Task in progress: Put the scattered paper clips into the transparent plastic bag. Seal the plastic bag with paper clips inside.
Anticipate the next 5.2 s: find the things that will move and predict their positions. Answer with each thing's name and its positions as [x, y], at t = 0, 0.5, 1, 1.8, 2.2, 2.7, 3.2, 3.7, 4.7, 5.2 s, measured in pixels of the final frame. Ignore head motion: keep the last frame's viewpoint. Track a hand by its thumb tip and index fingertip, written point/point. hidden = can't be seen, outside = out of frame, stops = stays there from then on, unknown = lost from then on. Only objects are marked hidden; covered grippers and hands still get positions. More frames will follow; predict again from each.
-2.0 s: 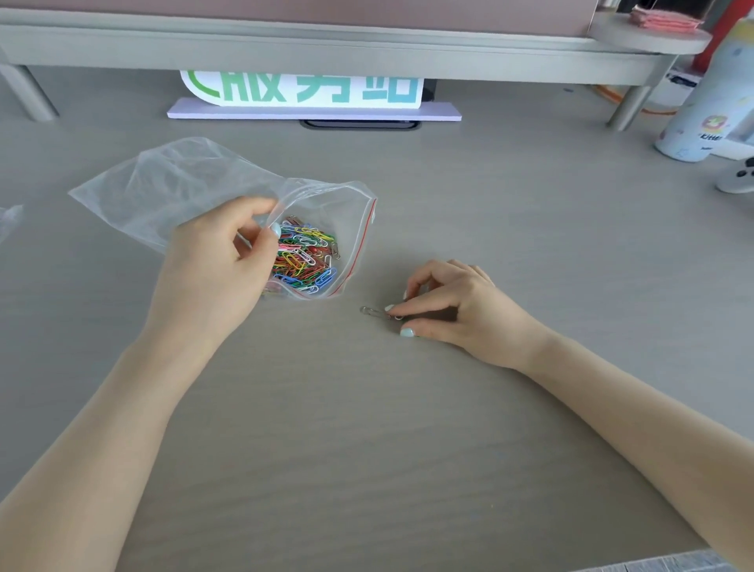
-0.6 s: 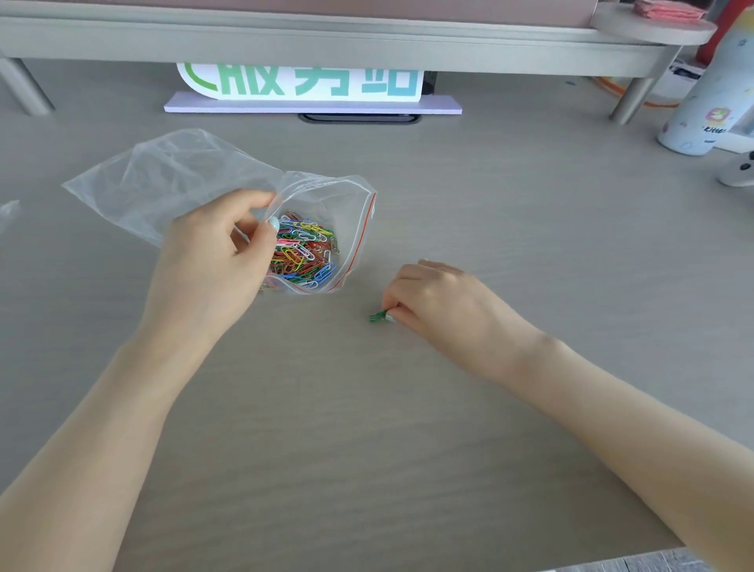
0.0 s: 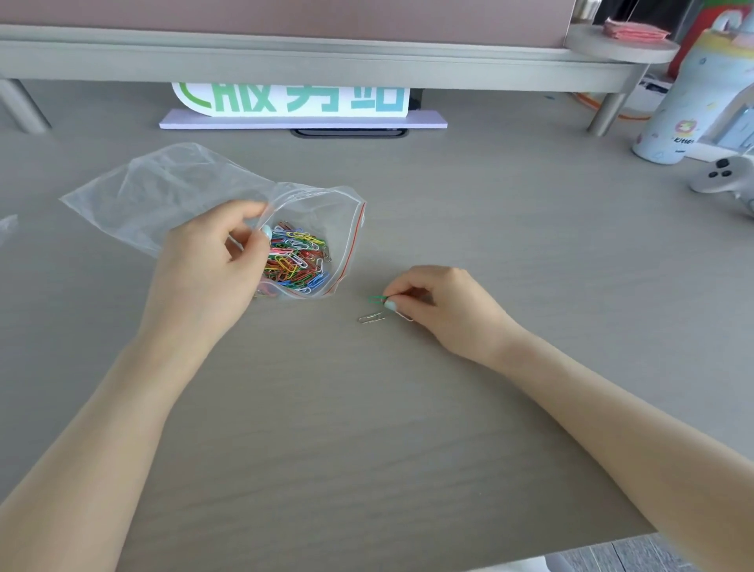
clear zip bag with colorful paper clips: [233, 212] [211, 207] [221, 208] [231, 208] [225, 203] [228, 213] [293, 151] [302, 221] [281, 222] [284, 223]
silver paper clip: [371, 317] [371, 317] [371, 317] [370, 321] [300, 239] hidden hidden hidden hidden hidden
left hand: [257, 232]/[273, 208] [252, 230]/[272, 205] [255, 231]/[276, 211] [259, 235]/[279, 212] [259, 230]/[277, 209] [264, 234]/[261, 179] [144, 81]/[232, 55] [202, 216]/[243, 189] [366, 267]/[359, 282] [371, 275]/[369, 289]
right hand: [391, 300]/[386, 309] [287, 238]/[290, 248] [380, 312]/[371, 300] [377, 314]/[377, 319] [313, 243]/[314, 259] [362, 215]/[354, 201] [414, 92]/[397, 102] [409, 233]/[392, 225] [389, 272]/[381, 269] [389, 275]/[382, 277]

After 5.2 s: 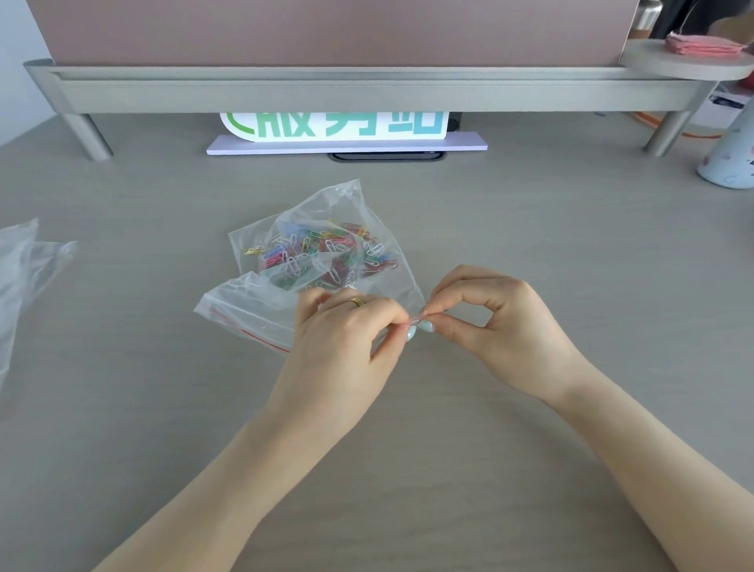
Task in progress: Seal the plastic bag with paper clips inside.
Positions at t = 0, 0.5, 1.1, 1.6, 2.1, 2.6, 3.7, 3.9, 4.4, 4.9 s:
clear zip bag with colorful paper clips: [316, 263] [321, 268] [318, 273] [326, 275] [329, 276] [327, 276] [333, 275] [335, 275] [338, 267] [339, 269]
left hand: [403, 320]/[400, 332] [406, 320]/[402, 328] [398, 330]/[399, 336] [402, 329]/[400, 336] [408, 330]/[412, 336] [399, 330]/[403, 339] [394, 332]/[394, 343] [389, 336]/[391, 349] [392, 328]/[389, 339] [406, 338]/[407, 345]

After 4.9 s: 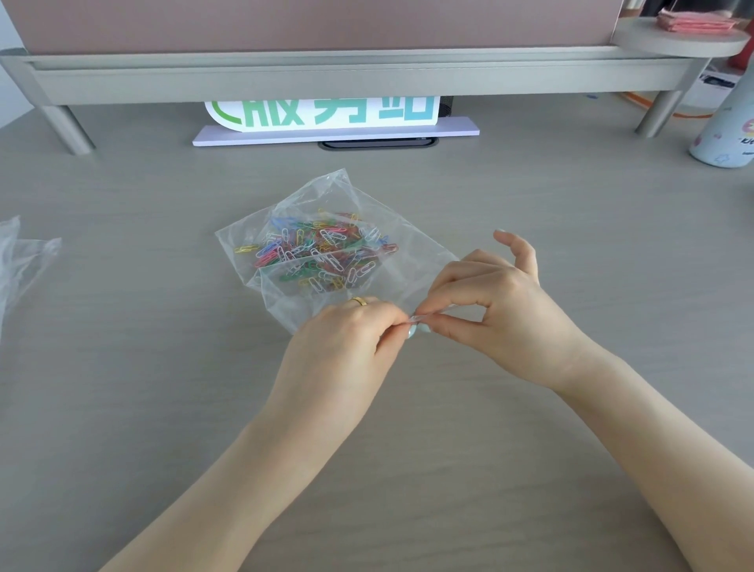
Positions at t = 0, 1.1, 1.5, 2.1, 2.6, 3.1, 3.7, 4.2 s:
clear zip bag with colorful paper clips: [333, 257] [332, 257] [333, 258] [334, 256] [336, 254] [343, 249] [349, 250] [354, 252]
left hand: [404, 325]/[405, 332] [391, 324]/[388, 337] [401, 327]/[394, 338] [406, 317]/[401, 325] [392, 321]/[393, 333] [388, 305]/[387, 313] [385, 302]/[394, 306] [389, 301]/[390, 313]
right hand: [417, 309]/[415, 317] [412, 314]/[409, 318] [416, 314]/[416, 322] [420, 311]/[415, 317] [412, 318]/[408, 322] [418, 306]/[412, 307] [427, 296]/[427, 303] [420, 296]/[416, 305]

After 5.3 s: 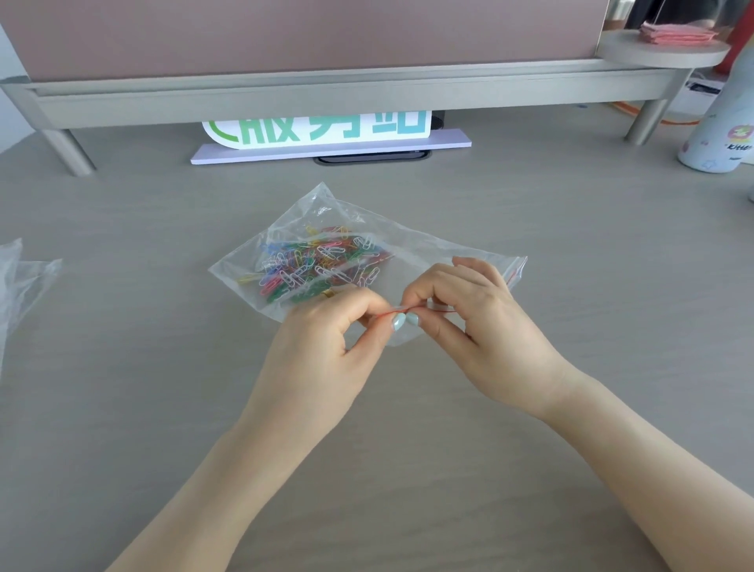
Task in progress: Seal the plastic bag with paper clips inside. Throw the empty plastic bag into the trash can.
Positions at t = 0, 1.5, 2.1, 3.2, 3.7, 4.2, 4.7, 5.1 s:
clear zip bag with colorful paper clips: [353, 265] [313, 130] [294, 250] [294, 250] [294, 250] hidden hidden hidden
stack of empty clear zip bags: [18, 292] [18, 292] [18, 292] outside hidden hidden hidden outside
left hand: [397, 314]/[395, 323] [235, 125]/[249, 135] [172, 245]/[179, 267] outside unknown
right hand: [412, 302]/[402, 311] [388, 105]/[392, 126] [360, 179]/[390, 142] outside outside unknown

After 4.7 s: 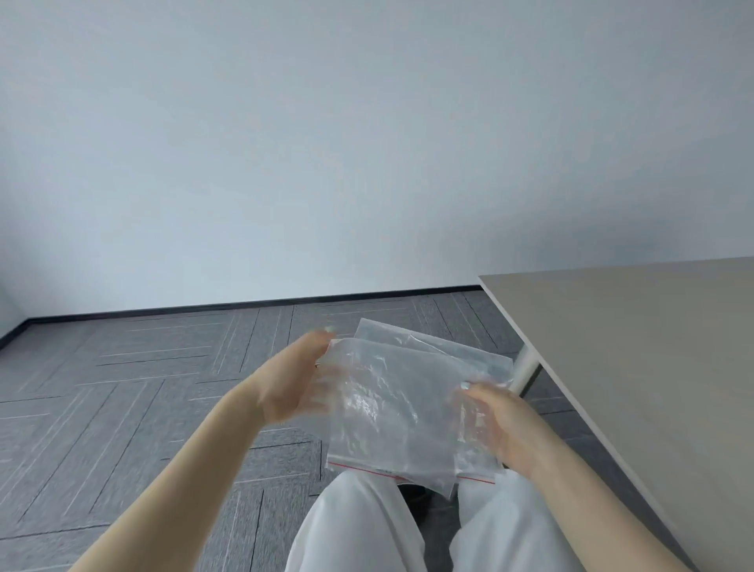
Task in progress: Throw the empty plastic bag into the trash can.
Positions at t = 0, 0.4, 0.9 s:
stack of empty clear zip bags: [412, 403] [398, 429] [402, 443]
left hand: [343, 341]/[359, 360] [349, 419]/[354, 412] [355, 404]/[348, 417]
right hand: [457, 387]/[448, 386] [433, 430]/[429, 434] [418, 435]/[425, 441]

